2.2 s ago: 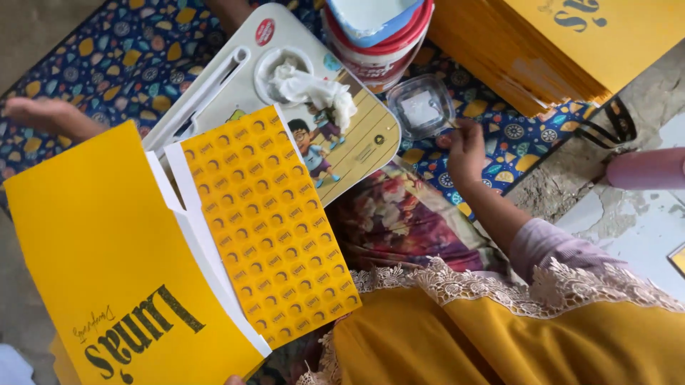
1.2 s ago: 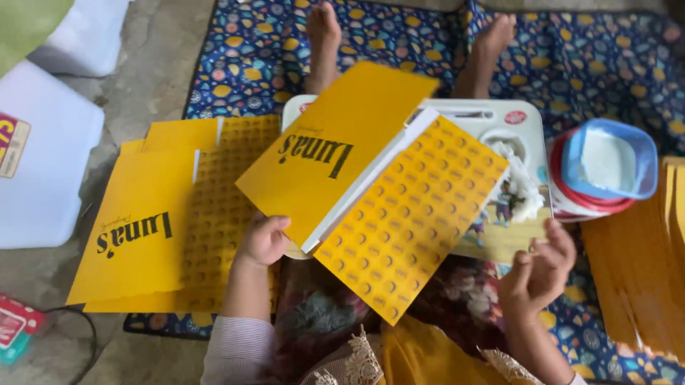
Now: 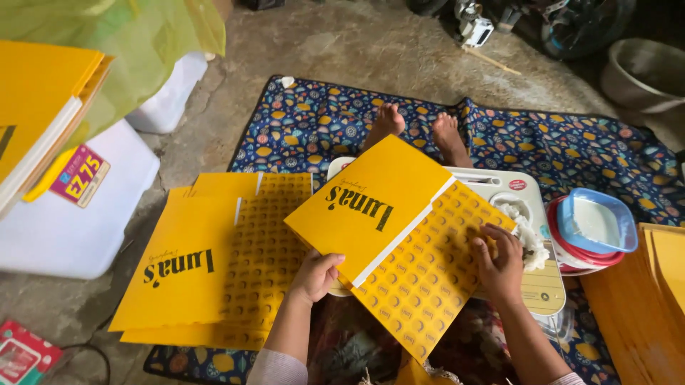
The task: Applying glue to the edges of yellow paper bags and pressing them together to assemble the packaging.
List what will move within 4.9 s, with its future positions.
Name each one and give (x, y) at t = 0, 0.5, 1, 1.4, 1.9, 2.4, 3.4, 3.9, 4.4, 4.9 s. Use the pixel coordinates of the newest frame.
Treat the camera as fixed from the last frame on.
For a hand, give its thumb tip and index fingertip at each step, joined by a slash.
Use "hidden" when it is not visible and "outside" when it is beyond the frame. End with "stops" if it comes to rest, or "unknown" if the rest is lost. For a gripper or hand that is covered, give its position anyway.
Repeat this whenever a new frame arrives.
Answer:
yellow Luna's paper bag: (401, 237) (404, 240) (406, 242) (414, 253) (411, 243) (422, 237) (405, 227) (412, 235) (414, 238) (420, 244)
left hand: (345, 258)/(339, 253) (341, 249)/(328, 237) (331, 236)/(327, 247) (320, 252)/(324, 238) (339, 250)/(327, 227) (392, 261)/(367, 222) (355, 247)/(347, 220) (352, 245)/(345, 216) (362, 259)/(355, 225) (369, 295)/(353, 227)
right hand: (474, 240)/(481, 229) (469, 246)/(475, 237) (398, 274)/(392, 252) (390, 276)/(393, 257) (406, 314)/(415, 298) (404, 293)/(413, 285) (400, 263)/(407, 260) (399, 259)/(406, 254) (402, 264)/(410, 259) (401, 264)/(409, 258)

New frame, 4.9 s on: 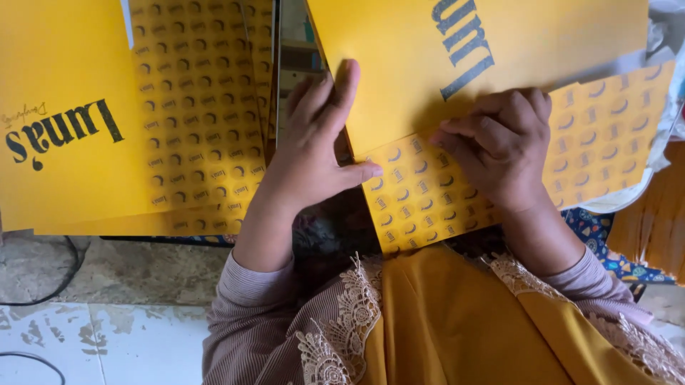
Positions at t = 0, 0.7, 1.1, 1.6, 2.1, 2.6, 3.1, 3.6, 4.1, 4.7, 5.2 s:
left hand: (375, 173)/(353, 69) (370, 176)/(349, 67) (356, 149)/(333, 44) (360, 141)/(342, 45) (362, 142)/(345, 46) (365, 142)/(338, 43) (373, 137)/(338, 41) (371, 134)/(343, 41) (339, 95)/(344, 40) (350, 102)/(344, 45) (375, 129)/(343, 45)
right hand: (430, 130)/(448, 125) (427, 127)/(443, 122) (472, 125)/(483, 101) (465, 125)/(474, 104) (467, 127)/(475, 104) (479, 127)/(495, 96) (480, 126)/(495, 99) (485, 123)/(499, 100) (482, 128)/(495, 101) stops

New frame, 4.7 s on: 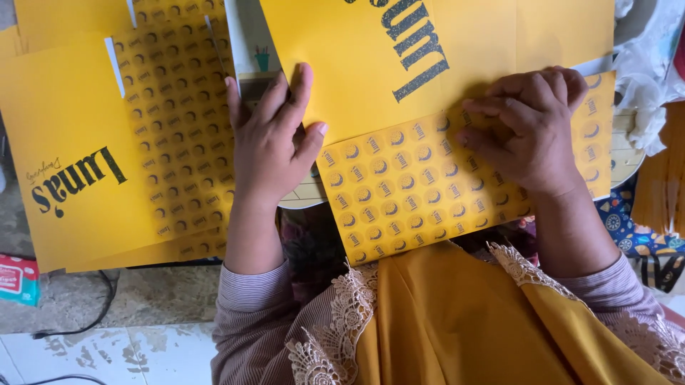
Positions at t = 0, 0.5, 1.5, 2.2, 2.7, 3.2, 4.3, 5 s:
left hand: (323, 120)/(305, 69) (351, 145)/(305, 69) (353, 158)/(307, 68) (356, 174)/(308, 68) (358, 177)/(309, 67) (352, 167)/(306, 70) stops
right hand: (458, 132)/(470, 107) (458, 132)/(470, 107) (458, 133)/(470, 107) (459, 131)/(473, 105) (458, 131)/(471, 105) (455, 132)/(470, 105) (467, 121)/(463, 96) (478, 127)/(475, 107)

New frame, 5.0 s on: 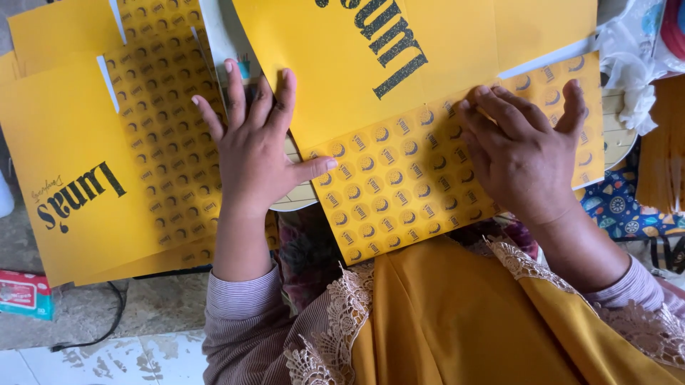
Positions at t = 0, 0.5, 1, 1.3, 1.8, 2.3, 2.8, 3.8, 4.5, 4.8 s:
right hand: (467, 125)/(462, 105) (440, 145)/(435, 111) (429, 150)/(426, 113) (415, 161)/(415, 117) (421, 156)/(416, 122) (424, 152)/(415, 122) (425, 153)/(415, 122) (399, 155)/(406, 119) (378, 170)/(378, 131) (369, 181)/(367, 136)

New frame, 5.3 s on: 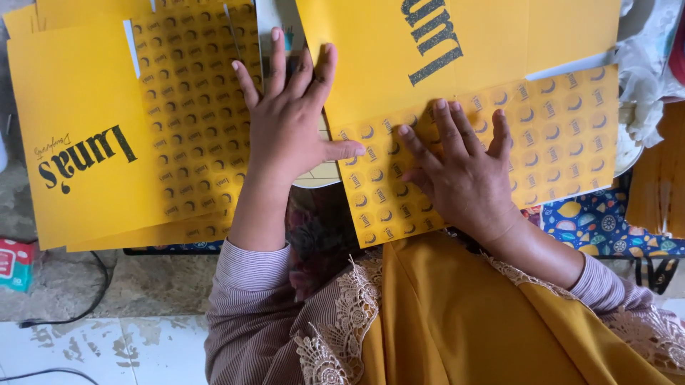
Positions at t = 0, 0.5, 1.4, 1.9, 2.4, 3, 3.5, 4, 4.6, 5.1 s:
crumpled white tissue wad: (644, 122) (644, 122) (644, 122) (644, 122) (677, 116) hidden hidden (511, 128) stops
left hand: (366, 154)/(329, 47) (364, 157)/(328, 48) (366, 132)/(330, 49) stops
right hand: (402, 171)/(405, 125) (405, 171)/(404, 125) (404, 169)/(405, 124) (405, 171)/(417, 111) (663, 105)/outside (423, 132)/(415, 115) (513, 93)/(509, 80) (516, 124)/(521, 121) stops

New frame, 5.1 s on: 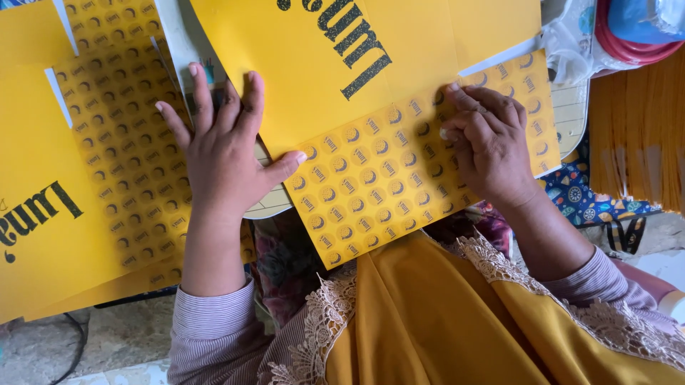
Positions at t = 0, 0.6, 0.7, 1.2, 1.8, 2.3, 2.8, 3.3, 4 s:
yellow Luna's paper bag: (387, 105) (389, 107) (388, 108) (393, 113) (388, 111) (397, 111) (392, 118) (395, 114) (384, 108)
crumpled white tissue wad: (444, 133) (444, 132) (444, 133) hidden hidden (411, 100) (387, 110) (362, 120) hidden
left hand: (303, 156)/(253, 76) (303, 155)/(253, 76) (303, 156)/(251, 76) (308, 158)/(253, 77) (305, 155)/(257, 78) (308, 173)/(256, 77) (310, 180)/(254, 78) (311, 179)/(253, 79) (304, 183)/(246, 79)
right hand: (451, 131)/(452, 131) (449, 129)/(451, 130) (449, 133)/(450, 132) (401, 119)/(394, 113) (384, 129)/(379, 122) (419, 113)/(411, 110) (292, 174)/(275, 168) (373, 121)/(365, 128) (332, 147)/(319, 141)

